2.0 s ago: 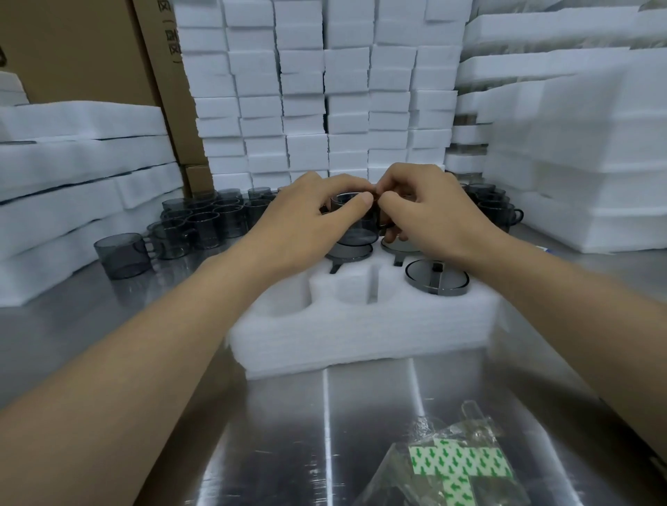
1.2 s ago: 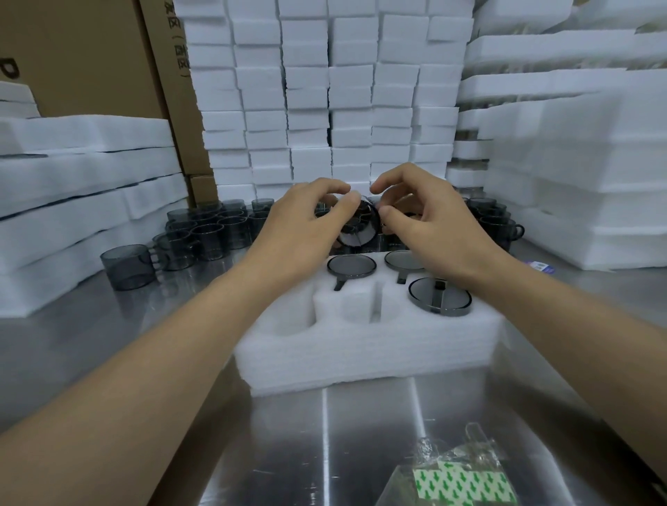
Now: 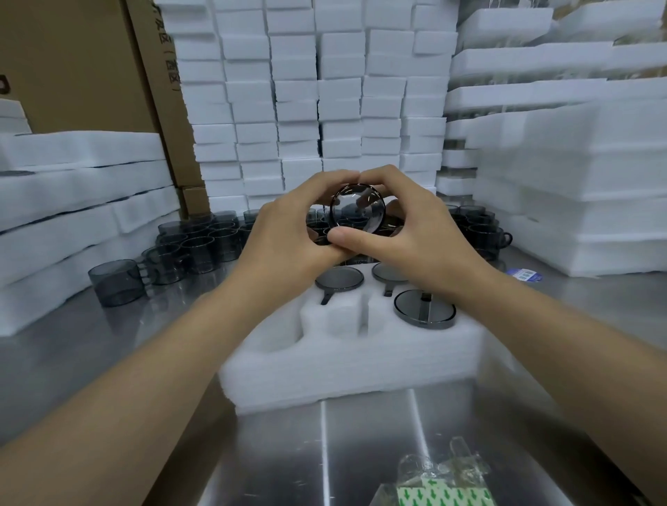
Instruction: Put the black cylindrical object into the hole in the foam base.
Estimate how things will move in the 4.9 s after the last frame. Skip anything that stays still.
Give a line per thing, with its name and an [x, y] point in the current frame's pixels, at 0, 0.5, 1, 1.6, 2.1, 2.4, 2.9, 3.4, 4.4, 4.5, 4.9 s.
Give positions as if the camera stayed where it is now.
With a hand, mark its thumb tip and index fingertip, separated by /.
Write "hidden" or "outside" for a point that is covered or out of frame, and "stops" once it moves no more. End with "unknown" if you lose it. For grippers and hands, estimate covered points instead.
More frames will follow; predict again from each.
smoky glass cup with handle: [357, 210] [353, 210] [343, 200] [353, 205] [355, 212] [343, 209] [345, 206] [341, 200] [327, 227] [325, 230] [326, 241]
left hand: [351, 244]/[357, 176] [364, 244]/[353, 189] [347, 236]/[343, 167] [345, 232]/[344, 172] [352, 238]/[345, 174] [340, 237]/[333, 190] [353, 235]/[338, 196] [350, 232]/[334, 194] [305, 214]/[341, 202] [306, 212]/[341, 202] [275, 216]/[294, 219]
right hand: [331, 231]/[350, 185] [333, 231]/[350, 192] [343, 229]/[361, 185] [354, 230]/[367, 186] [359, 240]/[367, 191] [362, 235]/[357, 182] [355, 234]/[355, 174] [346, 218]/[349, 174] [322, 255]/[328, 216] [316, 247]/[327, 224] [319, 255]/[329, 236]

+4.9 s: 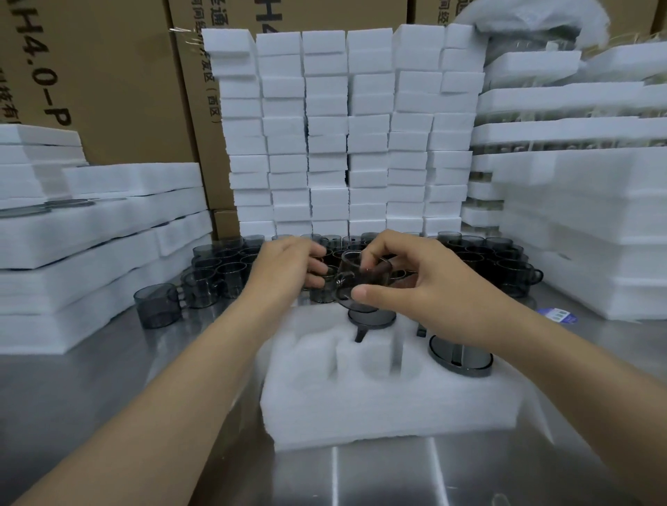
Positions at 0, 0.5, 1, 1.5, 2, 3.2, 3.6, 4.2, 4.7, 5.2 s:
smoky glass cup with handle: [362, 280] [347, 300] [337, 310] [336, 318] [332, 330] [343, 323] stops
smoky glass cup with handle: hidden hidden hidden hidden hidden [314, 257] [375, 244] [387, 247] [388, 232] [386, 219]
white foam tray with six holes: [389, 378] [412, 386] [411, 387] [412, 386] [410, 392] [413, 384] stops
left hand: [309, 249]/[326, 253] [331, 259]/[352, 279] [335, 252]/[356, 278] [336, 253]/[361, 283] [306, 250]/[332, 274] [310, 254]/[314, 258] [372, 241]/[374, 247] [374, 250]/[373, 236] [400, 253]/[378, 200] [390, 246]/[376, 183]
right hand: [355, 294]/[366, 276] [345, 321]/[325, 263] [338, 335]/[314, 276] [330, 318]/[311, 300] [300, 341]/[297, 280] [320, 308]/[320, 289] [358, 264]/[374, 205] [366, 256]/[368, 231] [387, 263]/[391, 198] [389, 259]/[391, 190]

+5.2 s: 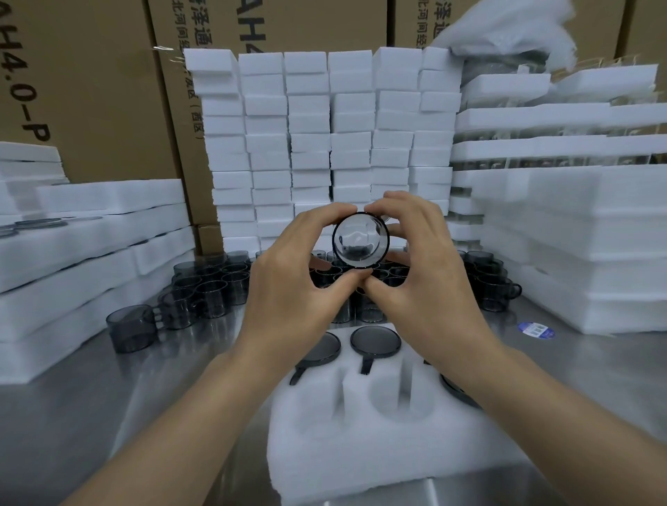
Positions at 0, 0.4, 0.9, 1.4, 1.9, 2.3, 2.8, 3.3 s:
smoky glass cup with handle: [361, 241] [361, 237] [341, 244] [342, 247] [367, 255] [381, 247] [371, 269] [323, 255]
left hand: [365, 267]/[350, 206] [358, 265]/[346, 206] [316, 217]/[337, 240] [336, 230]/[336, 237] [304, 234]/[328, 243] [369, 242]/[369, 236] [380, 255]/[368, 238] [308, 238]/[342, 241]
right hand: [366, 280]/[365, 212] [364, 274]/[366, 208] [340, 270]/[359, 215] [340, 281]/[362, 218] [346, 275]/[365, 231] [354, 275]/[373, 213] [347, 295]/[360, 210] [338, 253]/[348, 239]

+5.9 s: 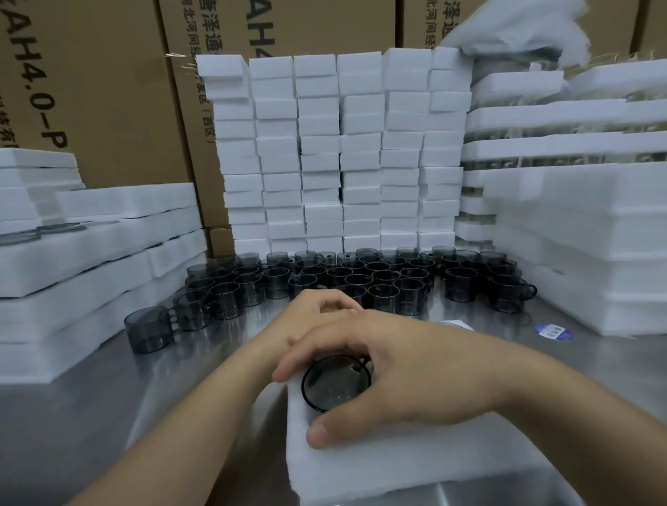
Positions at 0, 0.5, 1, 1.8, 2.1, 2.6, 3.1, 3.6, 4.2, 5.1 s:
smoky glass cup with handle: [337, 386] [341, 390] [337, 395] [336, 397] [339, 399] [331, 405] [340, 407] [349, 408] stops
smoky glass cup with handle: [148, 330] [148, 330] [148, 330] [148, 330] [148, 330] [148, 330] [148, 330] [194, 300] [248, 264] [364, 250]
right hand: [310, 430]/[277, 376] [329, 416]/[304, 392] [321, 388]/[312, 367] [356, 352]/[348, 360] [356, 357]/[349, 356] [295, 370]/[299, 365] [247, 499]/[228, 383] [263, 412]/[254, 347] [321, 306]/[314, 284] [385, 241]/[385, 202]

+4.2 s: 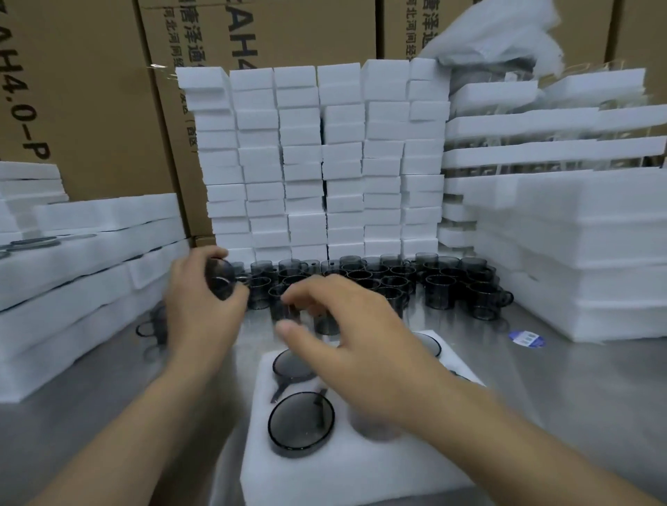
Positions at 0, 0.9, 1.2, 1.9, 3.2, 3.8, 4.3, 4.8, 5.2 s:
smoky glass cup with handle: [218, 279] [314, 272] [321, 272] [301, 266] [328, 271] [340, 273] [314, 263] [335, 295] [370, 359]
left hand: [240, 288]/[229, 254] [354, 283]/[322, 231] [353, 284]/[327, 235] [289, 220]/[326, 250] [304, 245]/[316, 255] [326, 240]/[361, 257] [324, 272]/[351, 268] [349, 266]/[361, 277] [384, 320]/[382, 352]
right hand: [281, 323]/[279, 299] [349, 256]/[348, 217] [360, 253]/[352, 207] [331, 284]/[326, 233] [324, 292]/[337, 240] [319, 297]/[341, 228] [309, 294]/[338, 216] [340, 262]/[330, 229] [421, 227]/[403, 233]

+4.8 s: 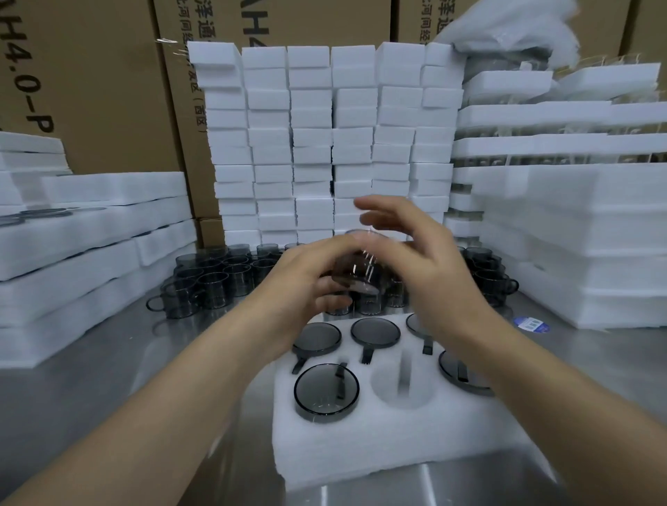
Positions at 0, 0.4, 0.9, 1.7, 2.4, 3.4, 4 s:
smoky glass cup with handle: [361, 265] [392, 327] [406, 358] [408, 359] [404, 363] [408, 378] [403, 379]
left hand: [369, 241]/[378, 254] [405, 293]/[399, 325] [431, 356]/[388, 337] [429, 384]/[436, 323] [413, 361]/[413, 333] [443, 360]/[424, 326] [432, 350]/[409, 346]
right hand: [362, 236]/[352, 204] [441, 206]/[421, 213] [422, 217]/[416, 224] [409, 229]/[401, 237] [405, 233]/[398, 241] [361, 284]/[369, 305] [353, 272]/[372, 313]

